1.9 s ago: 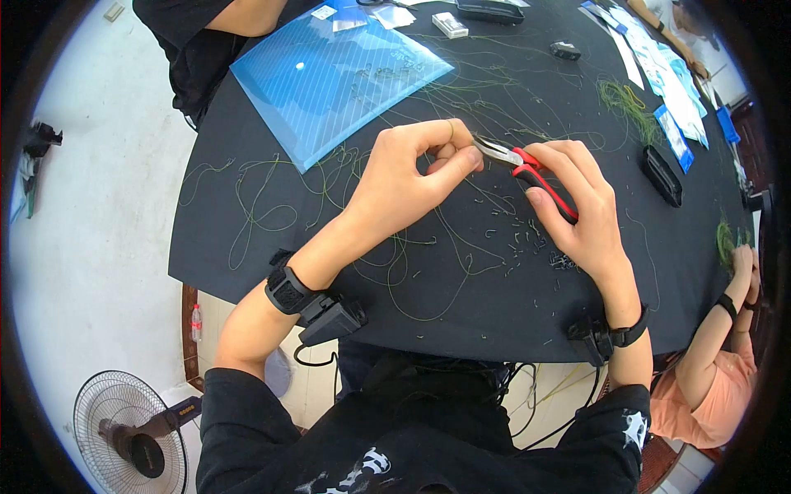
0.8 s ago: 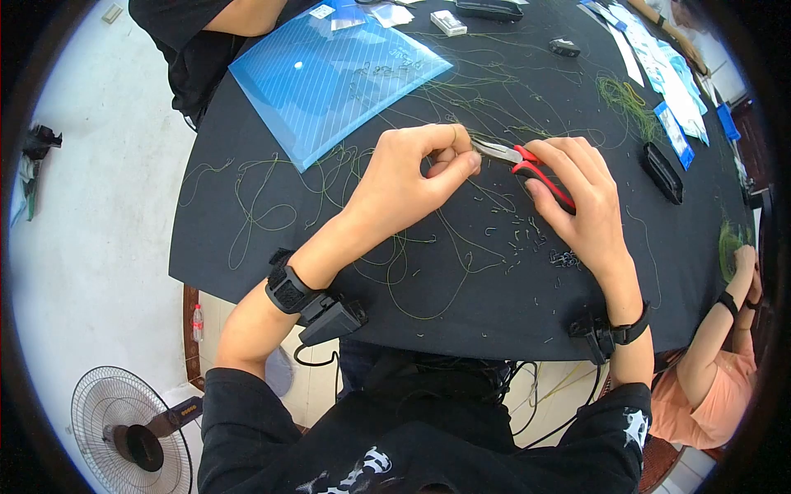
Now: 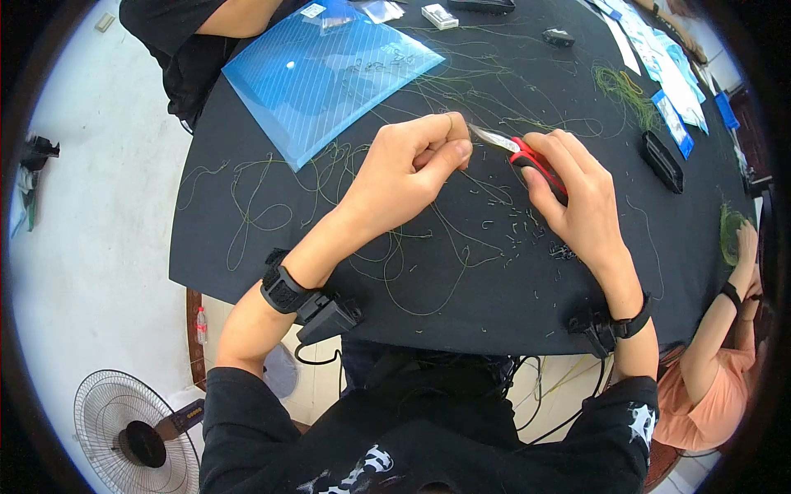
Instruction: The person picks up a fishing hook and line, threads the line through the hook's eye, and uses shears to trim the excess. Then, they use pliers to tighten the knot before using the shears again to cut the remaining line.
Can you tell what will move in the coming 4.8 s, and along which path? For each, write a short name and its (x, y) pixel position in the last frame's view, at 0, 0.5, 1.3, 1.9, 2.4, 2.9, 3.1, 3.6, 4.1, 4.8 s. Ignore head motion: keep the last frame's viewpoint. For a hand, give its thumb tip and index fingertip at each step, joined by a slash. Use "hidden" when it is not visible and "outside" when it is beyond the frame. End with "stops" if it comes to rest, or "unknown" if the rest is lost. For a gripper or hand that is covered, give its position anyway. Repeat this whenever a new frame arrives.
red-handled pliers: (522, 152) (549, 116) (533, 159) (532, 163) (524, 159) (526, 156) stops
green fishing line with hook: (467, 131) (495, 197) (474, 131) stops
left hand: (466, 148)/(452, 164) (491, 195)/(473, 200) (471, 137)/(477, 150) (464, 134)/(469, 142) (460, 134)/(465, 130) (457, 136)/(460, 129) (458, 137)/(462, 128) (459, 135)/(464, 135) (462, 136)/(465, 142) (463, 148)/(461, 156)
right hand: (529, 175)/(533, 145) (566, 127)/(558, 120) (543, 178)/(539, 145) (540, 182)/(537, 151) (532, 180)/(531, 152) (535, 175)/(537, 147) (533, 176)/(538, 147) (533, 176)/(535, 146) stops

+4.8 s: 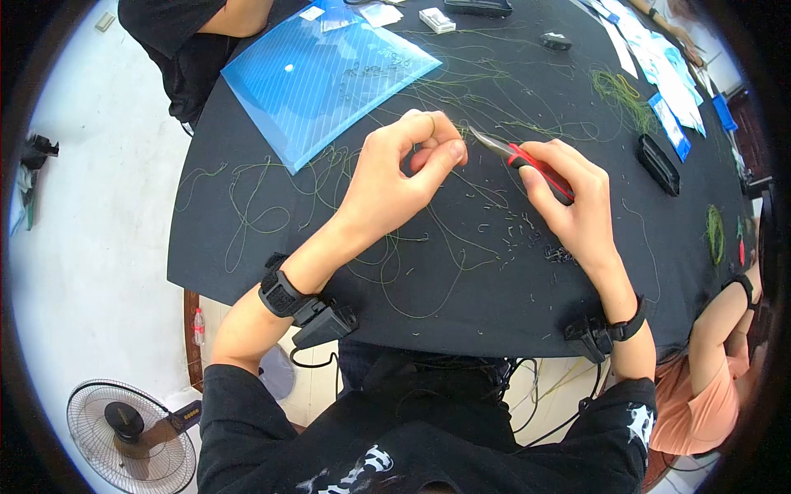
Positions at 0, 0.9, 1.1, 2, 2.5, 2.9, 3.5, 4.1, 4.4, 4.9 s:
red-handled pliers: (518, 156) (557, 114) (522, 112) (347, 50) stops
black shears: outside outside outside outside (350, 6) (348, 9) outside (564, 99) (617, 209) (617, 209)
green fishing line with hook: (463, 133) (479, 161) (484, 170) (426, 342) (395, 351) (398, 346) (417, 318) (438, 126) (438, 119) (457, 128)
left hand: (458, 151)/(456, 159) (471, 170)/(477, 178) (472, 174)/(477, 184) (427, 351)/(420, 353) (394, 359)/(385, 361) (400, 355)/(388, 357) (416, 324)/(410, 324) (420, 122)/(427, 141) (415, 118)/(424, 135) (451, 132)/(463, 146)
right hand: (526, 173)/(527, 151) (568, 124)/(553, 116) (535, 126)/(527, 109) (329, 8)/(342, 6) (350, 5)/(354, 3) (343, 17)/outside outside (643, 314)/(633, 302) unknown

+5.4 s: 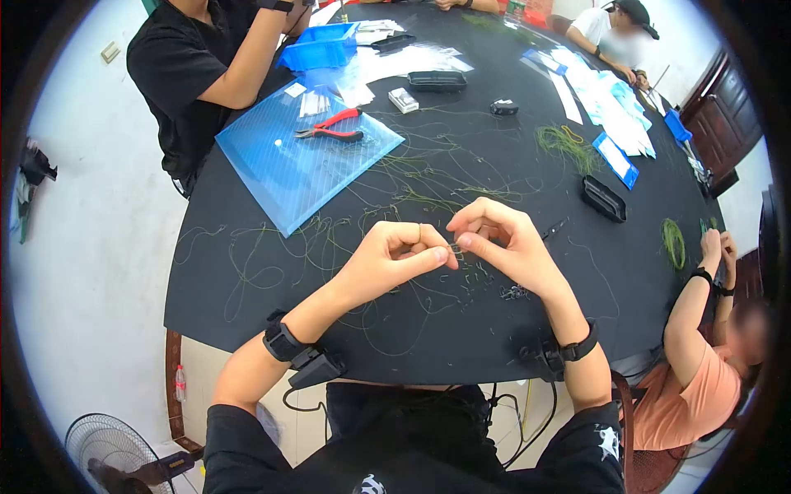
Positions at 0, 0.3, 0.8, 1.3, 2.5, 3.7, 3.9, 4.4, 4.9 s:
black shears: (546, 235) (546, 235) (546, 235) (546, 235) (534, 242) (516, 193) (486, 226) (464, 262) (458, 263)
green fishing line with hook: (454, 248) (451, 250) (449, 247) (446, 245) (443, 251) (436, 233) (436, 240) (441, 253) (438, 249)
left hand: (442, 255)/(447, 263) (443, 254)/(445, 265) (438, 254)/(437, 256) (434, 248)/(436, 247) (434, 251)/(428, 258) (427, 237)/(426, 247) (429, 240)/(431, 251) (435, 253)/(436, 266) (432, 253)/(438, 259)
right hand: (460, 237)/(456, 226) (462, 242)/(457, 236) (457, 241)/(458, 242) (454, 239)/(454, 247) (533, 202)/(540, 218) (516, 221)/(516, 200) (479, 262)/(469, 239) (464, 313)/(453, 264) (460, 315)/(458, 274)

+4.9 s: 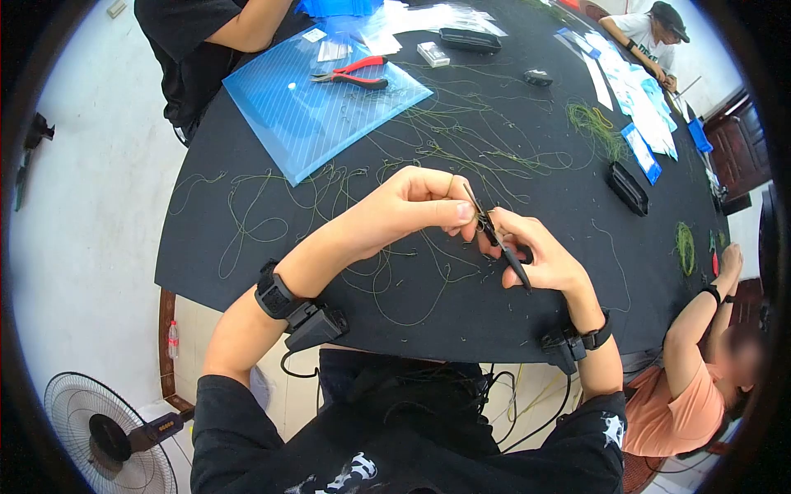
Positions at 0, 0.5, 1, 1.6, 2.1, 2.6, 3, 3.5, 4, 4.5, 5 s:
black shears: (492, 231) (489, 219) (506, 203) (547, 219) (543, 223) (541, 216) (562, 225) (551, 239) (547, 242) (545, 242) (510, 251)
green fishing line with hook: (476, 212) (472, 201) (474, 203) (484, 222) (487, 238) (488, 244) (489, 236) (487, 244) (488, 247) (487, 246) (482, 239)
left hand: (469, 216)/(473, 224) (466, 197)/(468, 213) (466, 193)/(462, 211) (479, 217)/(475, 231) (482, 245)/(480, 256) (483, 260)/(477, 269) (482, 229)/(476, 247) (482, 238)/(478, 254) (482, 246)/(480, 260) (481, 244)/(479, 258) (477, 232)/(466, 249)
right hand: (487, 289)/(486, 244) (484, 265)/(501, 240) (486, 249)/(491, 229) (487, 232)/(501, 211) (491, 232)/(500, 217) (489, 231)/(496, 217) (501, 241)/(508, 220) (489, 251)/(500, 234) (492, 247)/(501, 231) (489, 248)/(498, 230) (479, 292)/(513, 258)

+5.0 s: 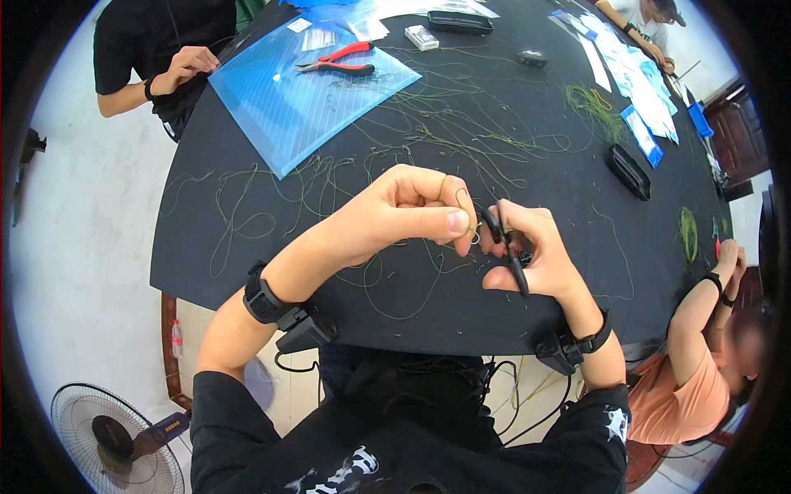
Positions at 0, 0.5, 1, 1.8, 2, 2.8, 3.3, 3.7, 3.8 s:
black shears: (506, 241) (489, 234) (490, 224) (509, 199) (539, 179) (502, 221) (500, 220) (528, 192) (524, 198)
green fishing line with hook: (473, 230) (470, 207) (464, 195) (474, 205) (474, 202) (473, 199) stops
left hand: (467, 222)/(456, 240) (459, 201)/(458, 215) (460, 192)/(461, 208) (467, 197)/(463, 216) (466, 199)/(462, 216) (467, 199)/(469, 213) (465, 199)/(466, 213) stops
right hand: (473, 284)/(510, 248) (465, 269)/(502, 241) (470, 247)/(515, 240) (481, 219)/(525, 227) (517, 191)/(544, 209) (484, 268)/(516, 229) (482, 257)/(517, 226) (492, 223)/(538, 214) (493, 226)/(536, 215)

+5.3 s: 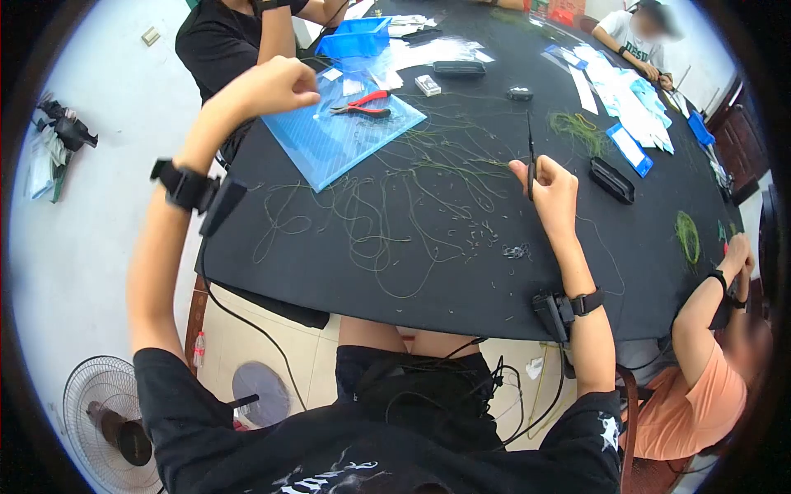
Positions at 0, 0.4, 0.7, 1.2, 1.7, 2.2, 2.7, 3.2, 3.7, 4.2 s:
black shears: (531, 161) (527, 162) (527, 161) (531, 158) (581, 203) (559, 207) (574, 221) (561, 207) (554, 198) (554, 198)
green fishing line with hook: (318, 99) (286, 59) (277, 46) (261, 111) hidden hidden hidden hidden hidden hidden
left hand: (314, 97)/(308, 91) (289, 56)/(279, 70) (279, 44)/(276, 53) (262, 102)/(262, 111) (381, 156)/(387, 146) (565, 258)/(561, 206) (392, 179)/(381, 160) (357, 158)/(358, 131) (353, 160)/(357, 137) (347, 153)/(349, 129)
right hand: (528, 173)/(541, 182) (513, 169)/(542, 187) (510, 169)/(541, 189) (513, 164)/(541, 188) (562, 208)/(587, 231) (552, 229)/(558, 231) (587, 234)/(600, 234) (559, 214)/(569, 224) (541, 218)/(551, 228) (526, 216)/(536, 222)

